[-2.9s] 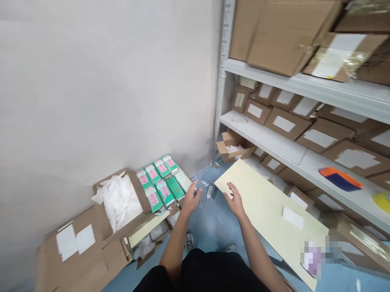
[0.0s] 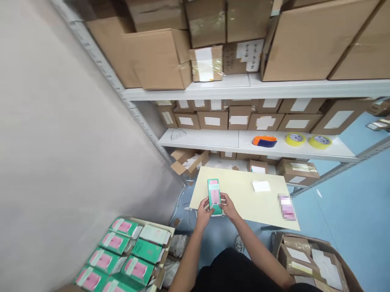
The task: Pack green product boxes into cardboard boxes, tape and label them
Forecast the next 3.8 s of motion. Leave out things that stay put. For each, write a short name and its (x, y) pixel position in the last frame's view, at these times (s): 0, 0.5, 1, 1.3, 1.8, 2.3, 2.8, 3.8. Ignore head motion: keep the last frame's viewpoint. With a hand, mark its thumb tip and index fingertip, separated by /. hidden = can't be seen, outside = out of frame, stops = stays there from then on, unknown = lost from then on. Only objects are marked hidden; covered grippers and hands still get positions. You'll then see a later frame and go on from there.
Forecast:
green product box: (214, 196) (231, 189) (227, 185) (227, 180) stops
left hand: (213, 209)/(209, 197) (230, 197)/(228, 189) (222, 191)/(224, 190) (223, 182)/(224, 177) unknown
right hand: (220, 206)/(218, 194) (234, 196)/(232, 190) (231, 189)/(231, 189) (226, 183)/(231, 177) (226, 183)/(229, 176) (225, 188)/(231, 180) (222, 185)/(227, 174) (226, 181)/(229, 176)

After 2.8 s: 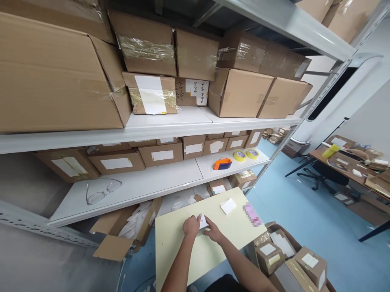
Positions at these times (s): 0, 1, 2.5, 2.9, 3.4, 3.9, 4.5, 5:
green product box: (202, 223) (201, 224) (204, 224) (204, 225) (205, 231) stops
white tumbler with metal lid: hidden hidden (205, 220) (208, 209) (216, 209) (229, 206) (238, 206) (237, 205)
left hand: (200, 215)/(195, 219) (196, 217)/(198, 213) (203, 235)/(200, 220) (206, 236)/(198, 216) (223, 217)/(207, 201) (236, 204)/(219, 190) (242, 199)/(219, 186) (243, 199)/(219, 186)
right hand: (202, 234)/(201, 216) (204, 225)/(204, 216) (204, 225)/(206, 215) (209, 206)/(213, 196) (215, 208)/(217, 196) (235, 225)/(230, 194) (246, 225)/(242, 193) (245, 225)/(239, 194)

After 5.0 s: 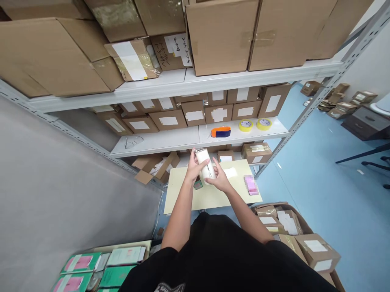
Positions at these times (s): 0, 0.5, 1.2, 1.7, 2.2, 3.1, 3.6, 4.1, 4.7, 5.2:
green product box: (198, 184) (198, 184) (197, 183) (196, 178) (194, 180) (195, 181) (194, 181) (175, 172) stops
white tumbler with metal lid: (205, 165) (193, 166) (190, 173) (193, 179) hidden hidden hidden hidden hidden hidden
left hand: (208, 159)/(195, 147) (194, 161)/(184, 152) (193, 173)/(186, 164) (195, 180)/(193, 177) (193, 178)/(190, 175) (193, 183)/(193, 179) (190, 179)/(189, 175) (169, 169)/(169, 167) (185, 155)/(186, 152) (204, 154)/(206, 153)
right hand: (205, 180)/(214, 158) (193, 178)/(200, 159) (199, 175)/(200, 176) (200, 175)/(203, 177) (196, 178)/(197, 178) (198, 180)/(198, 178) (195, 178)/(195, 177) (173, 171)/(174, 170) (209, 161)/(211, 158) (224, 134)/(221, 129)

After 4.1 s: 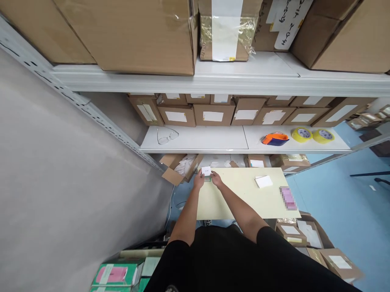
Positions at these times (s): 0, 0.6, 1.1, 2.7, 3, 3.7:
orange and blue tape dispenser: (275, 139) (275, 139) (270, 135) (270, 198) (270, 199) (279, 203)
left hand: (206, 172)/(203, 168) (234, 161)/(232, 156) (258, 163)/(255, 160) (244, 200)/(240, 196) (248, 207)/(243, 203) (228, 291)/(216, 274)
right hand: (209, 174)/(208, 172) (260, 170)/(259, 167) (281, 142)/(277, 134) (278, 205)/(278, 203) (278, 203)/(276, 200) (251, 229)/(242, 218)

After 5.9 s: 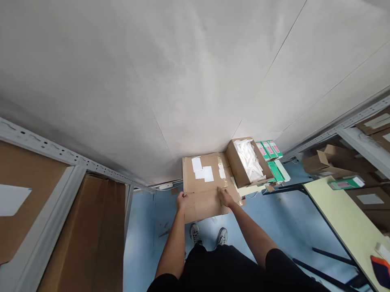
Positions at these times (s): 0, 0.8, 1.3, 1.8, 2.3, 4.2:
cardboard box with white labels: (208, 186) (225, 176) (332, 196) outside outside outside
left hand: (190, 195)/(187, 195) (200, 190)/(201, 178) (273, 185)/(269, 165) (330, 198)/(326, 181) (353, 187)/(354, 180) outside
right hand: (221, 197)/(219, 188) (240, 186)/(236, 179) (336, 204)/(332, 190) outside outside unknown

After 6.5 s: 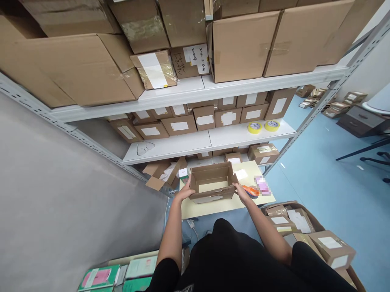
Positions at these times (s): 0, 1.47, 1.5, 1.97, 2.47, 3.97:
cardboard box with white labels: (212, 182) (212, 183) (212, 183) (211, 183) (209, 183) (217, 191)
left hand: (195, 191)/(192, 175) (200, 188)/(190, 173) (199, 187)/(191, 172) (195, 183)/(196, 180) (196, 181)/(195, 177) (205, 182)/(195, 180)
right hand: (233, 184)/(229, 182) (228, 184)/(237, 177) (229, 184)/(236, 178) (227, 186)/(231, 181) (225, 184)/(228, 179) (246, 183)/(245, 177)

